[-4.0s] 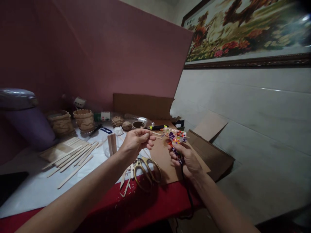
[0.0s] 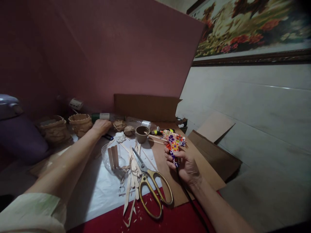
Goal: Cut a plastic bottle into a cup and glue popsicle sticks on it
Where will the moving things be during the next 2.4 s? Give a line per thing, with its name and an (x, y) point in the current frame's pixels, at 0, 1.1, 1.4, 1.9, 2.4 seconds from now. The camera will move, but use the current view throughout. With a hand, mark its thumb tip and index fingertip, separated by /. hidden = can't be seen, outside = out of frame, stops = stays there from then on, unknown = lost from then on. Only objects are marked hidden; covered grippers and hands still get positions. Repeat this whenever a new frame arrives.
long translucent glue stick: hidden (110, 110) (122, 102) (152, 195) (163, 212)
left hand: (112, 127)/(110, 131) (116, 107)/(117, 107) (139, 91)/(138, 91) (181, 146)/(172, 153) (173, 180)/(167, 187)
right hand: (175, 154)/(169, 144) (172, 157)/(167, 150) (171, 158)/(167, 149) (167, 151)/(170, 153) (168, 151)/(169, 144)

